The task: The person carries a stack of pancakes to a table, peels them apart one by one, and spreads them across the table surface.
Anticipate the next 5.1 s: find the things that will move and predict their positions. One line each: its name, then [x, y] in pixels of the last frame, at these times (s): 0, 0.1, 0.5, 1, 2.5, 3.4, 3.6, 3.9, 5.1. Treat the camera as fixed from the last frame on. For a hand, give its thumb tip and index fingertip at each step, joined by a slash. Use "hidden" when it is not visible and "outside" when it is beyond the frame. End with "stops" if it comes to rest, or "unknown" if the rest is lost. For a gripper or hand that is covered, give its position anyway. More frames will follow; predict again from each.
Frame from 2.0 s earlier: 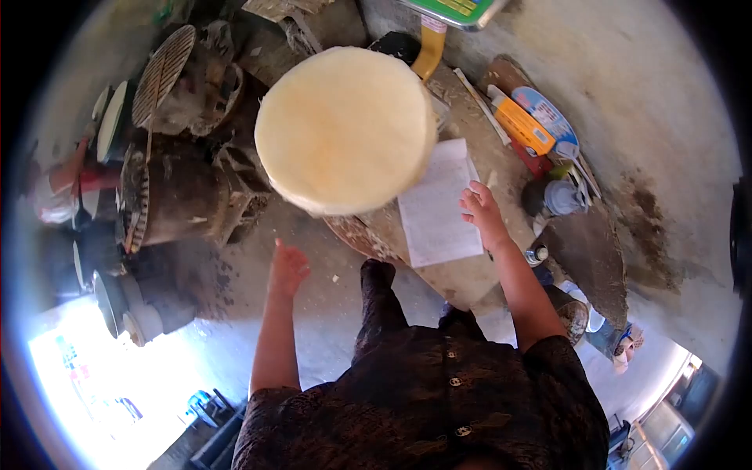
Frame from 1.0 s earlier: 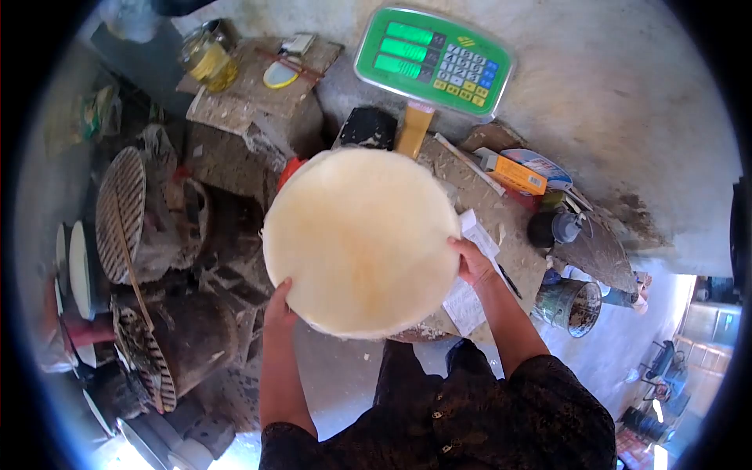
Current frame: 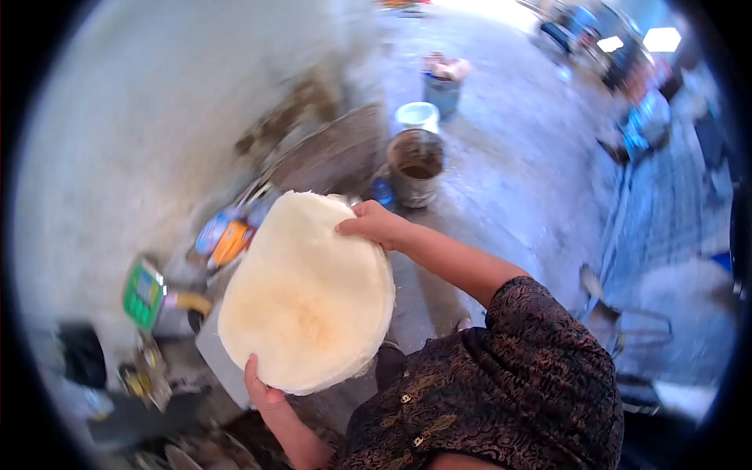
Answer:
large stack of pancakes: [308, 294] [341, 265] [506, 186] [606, 190] [529, 36] [509, 5] [513, 1] outside outside
left hand: [252, 355]/[259, 342] [290, 323]/[294, 311] [505, 163]/[497, 165] [599, 127]/[597, 136] [519, 7]/[519, 11] outside outside outside outside
right hand: [340, 231]/[339, 230] [422, 203]/[416, 201] [595, 164]/[588, 163] [655, 183]/[651, 186] [552, 20]/[551, 22] outside outside outside outside

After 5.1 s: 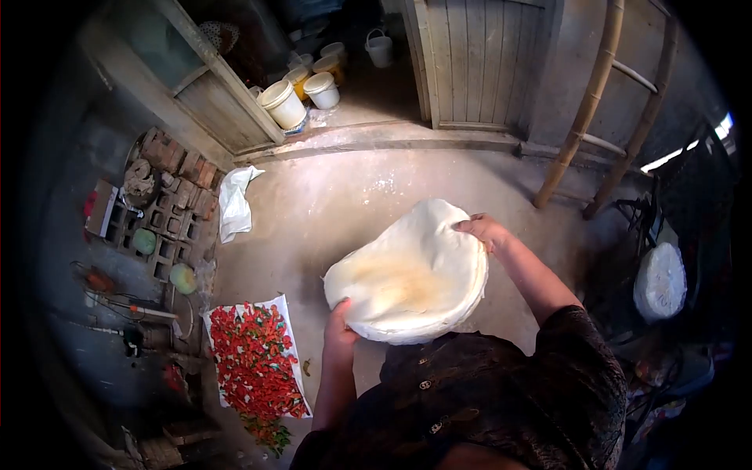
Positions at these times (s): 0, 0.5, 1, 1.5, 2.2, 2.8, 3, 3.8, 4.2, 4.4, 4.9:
large stack of pancakes: [409, 276] [343, 128] [337, 68] [331, 40] [361, 24] [398, 5] [414, 0] [504, 5] [538, 12] [558, 17] [585, 20]
left hand: [347, 299]/[361, 290] [303, 142]/[314, 143] [310, 77]/[317, 79] [311, 46]/[314, 46] [340, 36]/[342, 38] [376, 4]/[380, 8] outside/[402, 1] outside/[498, 1] [534, 5]/[536, 9] [551, 10]/[552, 14] [577, 11]/[579, 16]
right hand: [456, 228]/[454, 229] [376, 97]/[381, 104] [362, 48]/[367, 52] [352, 26]/[353, 29] [379, 11]/[379, 13] outside/[421, 5] outside/[436, 3] [518, 11]/[519, 16] [551, 18]/[551, 21] [570, 23]/[570, 26] [598, 28]/[599, 31]

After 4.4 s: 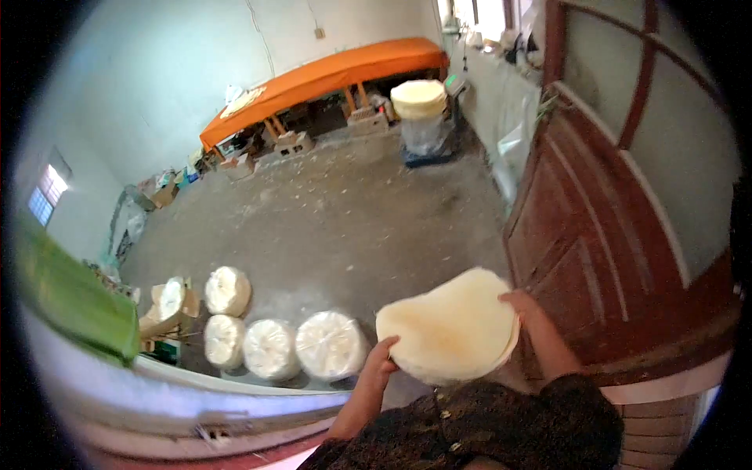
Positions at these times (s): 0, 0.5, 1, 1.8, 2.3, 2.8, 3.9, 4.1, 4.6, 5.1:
large stack of pancakes: [450, 327] [358, 214] [343, 147] [322, 83] [317, 63] stops
left hand: [397, 336]/[401, 333] [319, 223]/[328, 225] [312, 154]/[317, 158] [303, 86]/[307, 90] [302, 69]/[304, 72] [299, 61]/[300, 64] [309, 74]/[315, 74] stops
right hand: [499, 298]/[495, 297] [395, 189]/[398, 193] [369, 131]/[374, 136] [343, 73]/[344, 75] [332, 53]/[333, 55] [325, 47]/[325, 49] [316, 67]/[314, 65] stops

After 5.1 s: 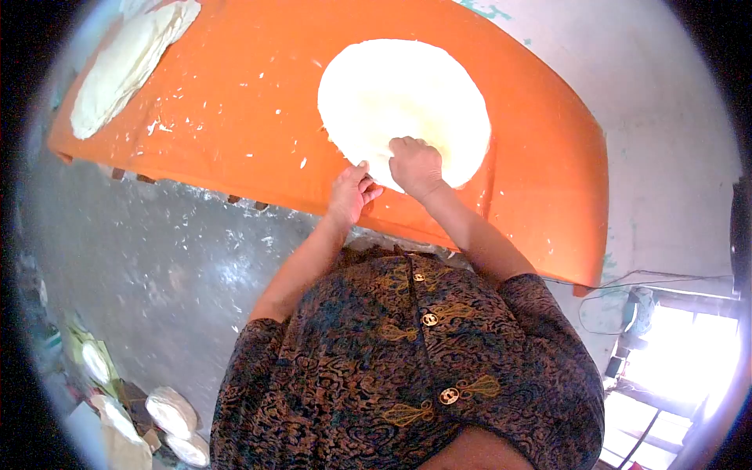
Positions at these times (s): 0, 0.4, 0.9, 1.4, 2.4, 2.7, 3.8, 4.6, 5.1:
large stack of pancakes: [404, 113] [406, 130] [408, 117] [413, 120] [410, 113] [411, 115] [418, 120] [411, 110] [411, 122]
thin batch of pancakes: hidden [424, 81] [592, 113] [579, 140] stops
right hand: [397, 158]/[398, 149] [476, 97]/[467, 91] [635, 158]/[631, 156] [516, 132]/[515, 126] [398, 157]/[400, 151] [397, 156]/[400, 152] [561, 193]/[566, 190] [396, 162]/[394, 145] [420, 116]/[420, 118]

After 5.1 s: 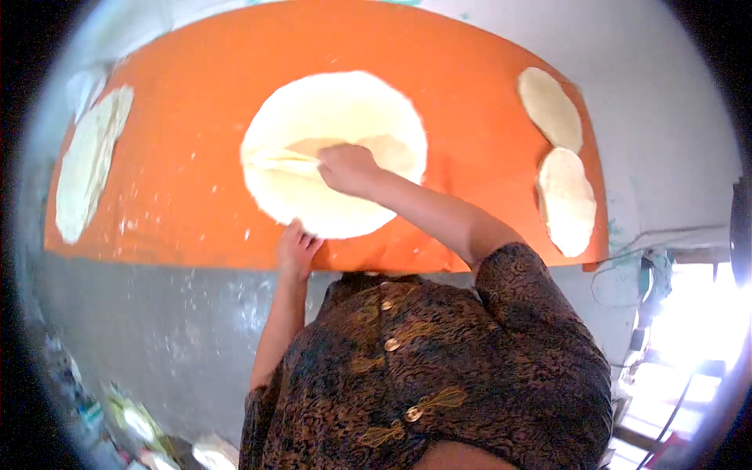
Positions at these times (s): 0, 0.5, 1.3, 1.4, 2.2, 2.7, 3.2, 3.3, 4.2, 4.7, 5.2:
large stack of pancakes: [335, 162] [340, 154] [347, 149] [331, 152] [185, 173] [184, 179] [186, 179] [189, 180] [233, 177] [227, 178] [190, 182]
thin batch of pancakes: [333, 123] [464, 32] [466, 66] stops
thin batch of pancakes: hidden hidden hidden hidden hidden hidden hidden hidden [395, 75] [448, 156] [448, 156]
left hand: [294, 221]/[302, 217] [290, 220]/[301, 217] [293, 191]/[294, 184] [270, 185]/[272, 178] [151, 215]/[165, 202] [157, 202]/[172, 199] [167, 210]/[176, 201] [170, 213]/[178, 203] [187, 239]/[196, 225] [182, 243]/[189, 225] [167, 227]/[175, 213]
right hand: [328, 164]/[332, 164] [546, 32]/[555, 33] [433, 165]/[432, 170] [406, 173]/[407, 178] [186, 243]/[187, 197] [187, 226]/[192, 204] [191, 210]/[200, 213] [192, 208]/[200, 213] [481, 93]/[479, 88] [337, 171]/[356, 152] [184, 240]/[190, 204]

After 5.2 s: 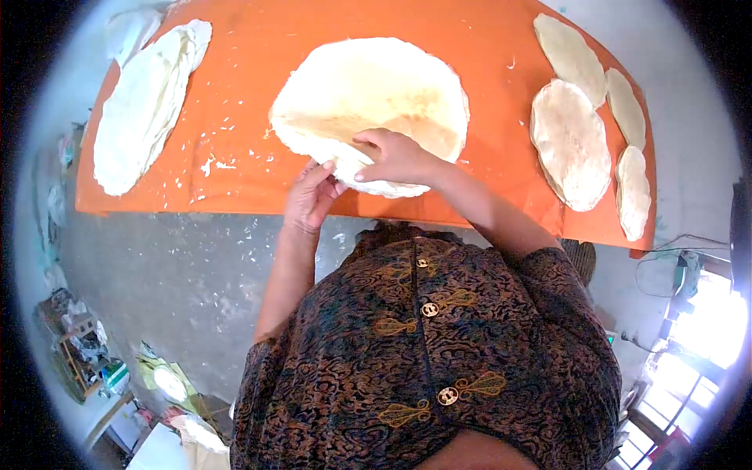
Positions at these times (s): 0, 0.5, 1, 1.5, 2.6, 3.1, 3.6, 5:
large stack of pancakes: [371, 114] [370, 114] [369, 134] [377, 116] [356, 107] [348, 107] [347, 106] [270, 137]
thin batch of pancakes: hidden hidden [398, 72] outside [478, 6] stops
left hand: [330, 163]/[334, 148] [330, 163]/[334, 150] [325, 170]/[326, 163] [323, 173]/[323, 167] [326, 151]/[331, 143] [318, 145]/[333, 140] [323, 140]/[338, 142] [198, 195]/[219, 181]
right hand: [362, 180]/[360, 139] [362, 164]/[359, 151] [386, 33]/[390, 41] [566, 9]/[570, 13] [354, 152]/[361, 139] [341, 163]/[352, 145] [344, 159]/[352, 147] [493, 127]/[509, 114]

